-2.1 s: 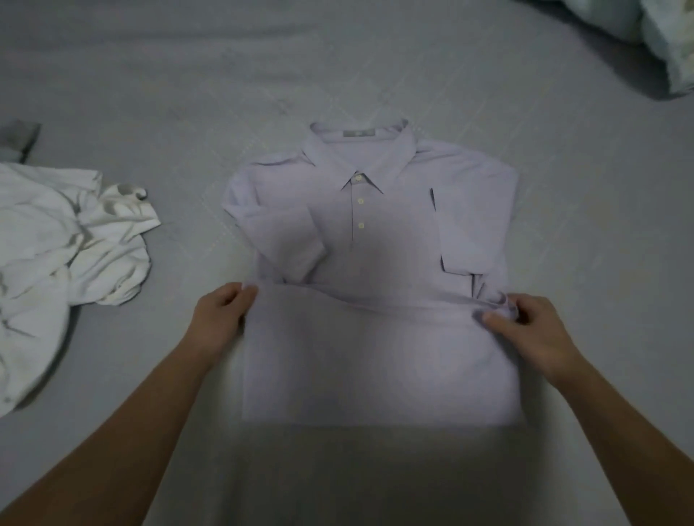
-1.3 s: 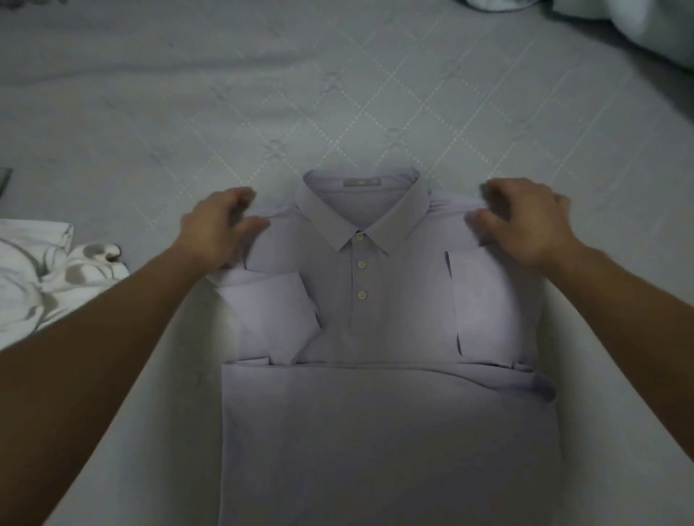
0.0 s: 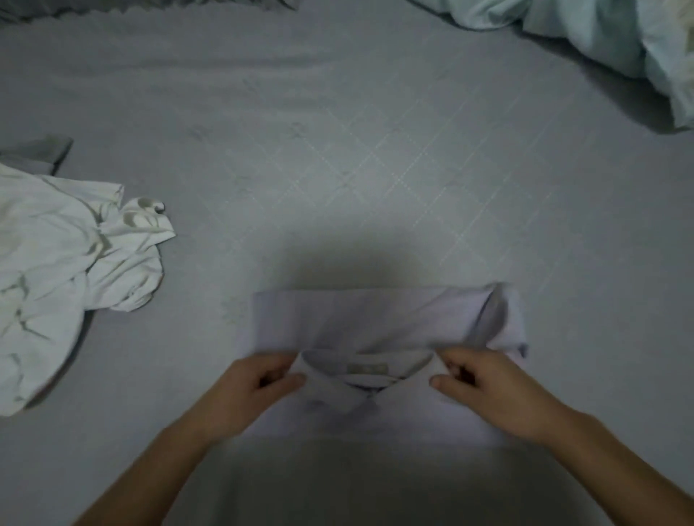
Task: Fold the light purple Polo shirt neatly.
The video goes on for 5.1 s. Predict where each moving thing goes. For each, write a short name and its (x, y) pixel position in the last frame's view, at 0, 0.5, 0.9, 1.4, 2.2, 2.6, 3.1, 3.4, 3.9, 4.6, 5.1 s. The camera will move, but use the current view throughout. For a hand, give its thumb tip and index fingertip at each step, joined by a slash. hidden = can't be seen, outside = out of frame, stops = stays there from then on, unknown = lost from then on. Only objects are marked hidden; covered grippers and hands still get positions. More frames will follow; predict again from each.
light purple polo shirt: (385, 363) (390, 360) (387, 366) (387, 366) (384, 368) (383, 373) (384, 375) (384, 374) (384, 375) (383, 374) (385, 380)
left hand: (306, 371)/(285, 387) (307, 399)/(288, 411) (303, 390)/(285, 411) (262, 337)/(257, 350) (257, 388)/(256, 389) (312, 397)/(300, 385) (304, 416)/(295, 420) (302, 415)/(292, 413) (347, 403)/(333, 358) (272, 356)/(241, 346) (288, 362)/(286, 358)
right hand: (433, 378)/(463, 385) (472, 425)/(472, 403) (470, 411)/(474, 412) (516, 365)/(520, 372) (507, 396)/(506, 407) (467, 412)/(493, 393) (421, 419)/(438, 437) (426, 419)/(442, 437) (402, 425)/(418, 374) (476, 382)/(509, 355) (477, 375)/(481, 367)

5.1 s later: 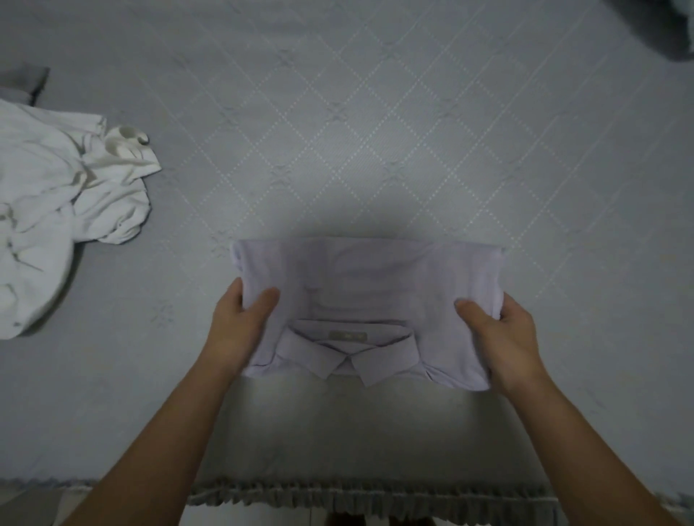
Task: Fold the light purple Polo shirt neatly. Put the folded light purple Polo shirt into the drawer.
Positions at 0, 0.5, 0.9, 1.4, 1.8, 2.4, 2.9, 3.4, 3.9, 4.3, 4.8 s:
light purple polo shirt: (369, 309) (368, 319) (608, 465) hidden hidden hidden hidden hidden hidden hidden hidden
left hand: (273, 291)/(272, 288) (355, 310)/(371, 295) (566, 460)/(623, 391) unknown
right hand: (459, 304)/(464, 297) (371, 312)/(367, 299) outside unknown

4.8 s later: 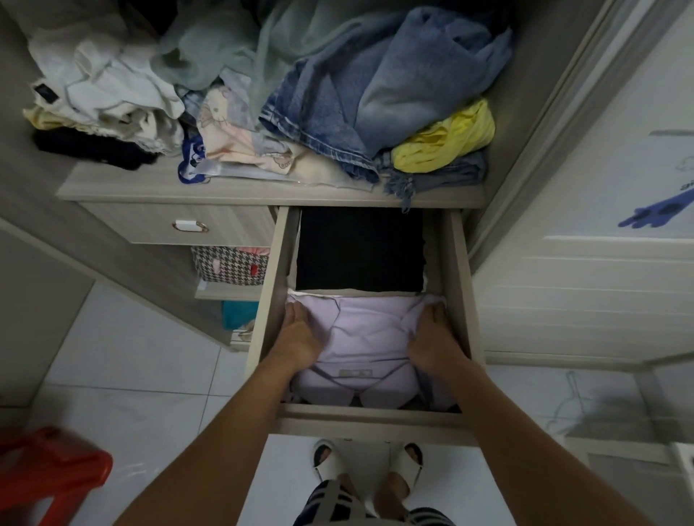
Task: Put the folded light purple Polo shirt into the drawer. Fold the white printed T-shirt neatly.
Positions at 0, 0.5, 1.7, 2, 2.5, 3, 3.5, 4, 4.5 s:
left hand: (325, 330)/(294, 301) (328, 322)/(334, 304) unknown
right hand: (415, 337)/(435, 303) (440, 337)/(432, 320) unknown

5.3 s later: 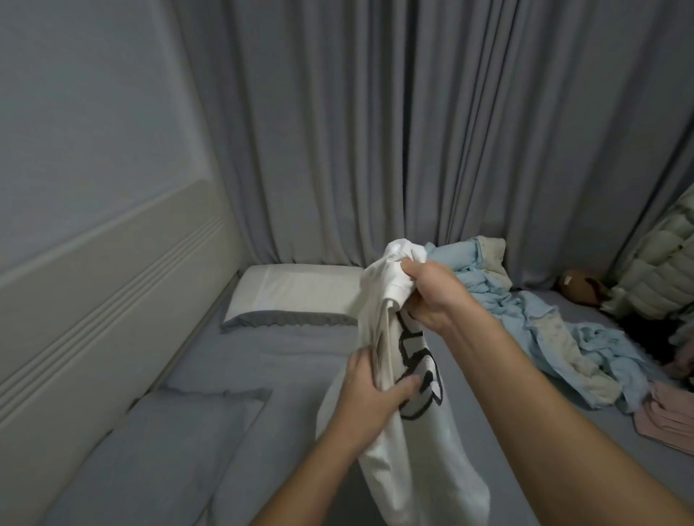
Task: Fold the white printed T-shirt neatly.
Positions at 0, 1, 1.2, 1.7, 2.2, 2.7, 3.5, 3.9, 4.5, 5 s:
white printed T-shirt: (401, 390) (371, 403) (342, 400) (355, 407) (411, 471) (514, 510) (421, 490) (423, 503) outside outside
left hand: (414, 376)/(397, 355) (341, 284)/(363, 281) (314, 296)/(335, 294) (250, 288)/(266, 291) (305, 364)/(313, 370) (416, 391)/(391, 367) (406, 478)/(395, 456) (406, 503)/(397, 478) outside outside
right hand: (398, 269)/(390, 260) (386, 360)/(402, 307) (398, 364)/(414, 365) (415, 317)/(432, 326) (490, 396)/(511, 402) (560, 385)/(575, 382) (436, 480)/(441, 458) (445, 513)/(449, 490) outside outside

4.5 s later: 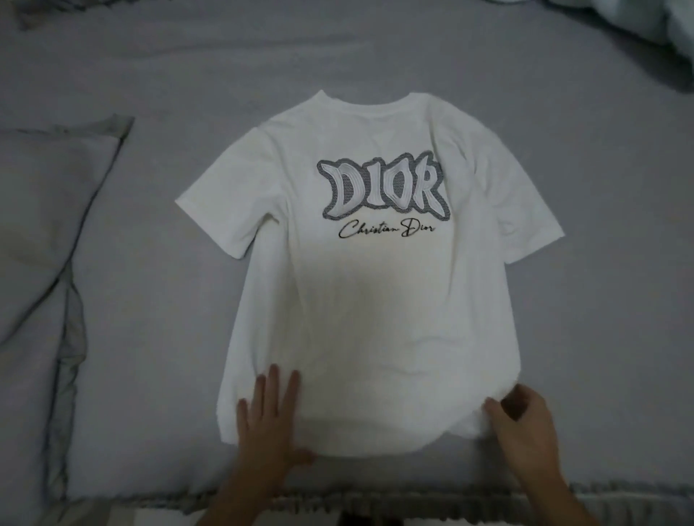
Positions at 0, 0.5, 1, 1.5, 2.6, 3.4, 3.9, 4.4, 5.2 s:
white printed T-shirt: (374, 277) (378, 281) (378, 279) (390, 294) (357, 263) (358, 263) (378, 261) (395, 239) (399, 238)
left hand: (320, 456)/(289, 371) (264, 410)/(270, 414) (262, 445)/(252, 411) (262, 475)/(265, 458) (164, 183)/(171, 189) (292, 207)/(286, 181) (408, 192)/(408, 168) (466, 185)/(460, 155) (469, 193)/(454, 160)
right hand: (483, 409)/(506, 398) (536, 430)/(534, 434) (509, 441)/(510, 449) (519, 452)/(545, 447) (255, 264)/(259, 228) (408, 170)/(416, 144) (472, 208)/(481, 183) (533, 217)/(546, 216) (554, 192)/(553, 191)

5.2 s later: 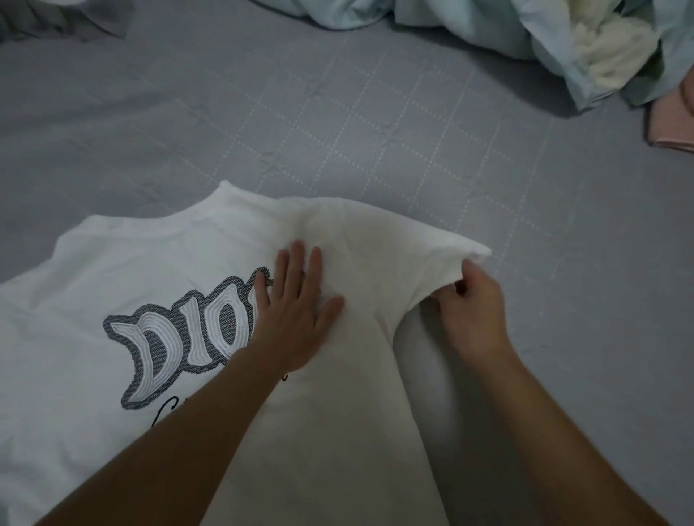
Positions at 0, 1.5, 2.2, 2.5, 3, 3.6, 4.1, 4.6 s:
white printed T-shirt: (239, 401) (247, 387) (239, 442) (242, 455) (238, 470) (218, 505) (212, 511) outside
left hand: (336, 299)/(313, 252) (361, 232)/(344, 189) (295, 402)/(270, 361) outside outside outside outside outside
right hand: (440, 284)/(438, 283) (458, 264)/(465, 269) (452, 339)/(449, 346) (409, 523)/(413, 515) outside outside outside outside

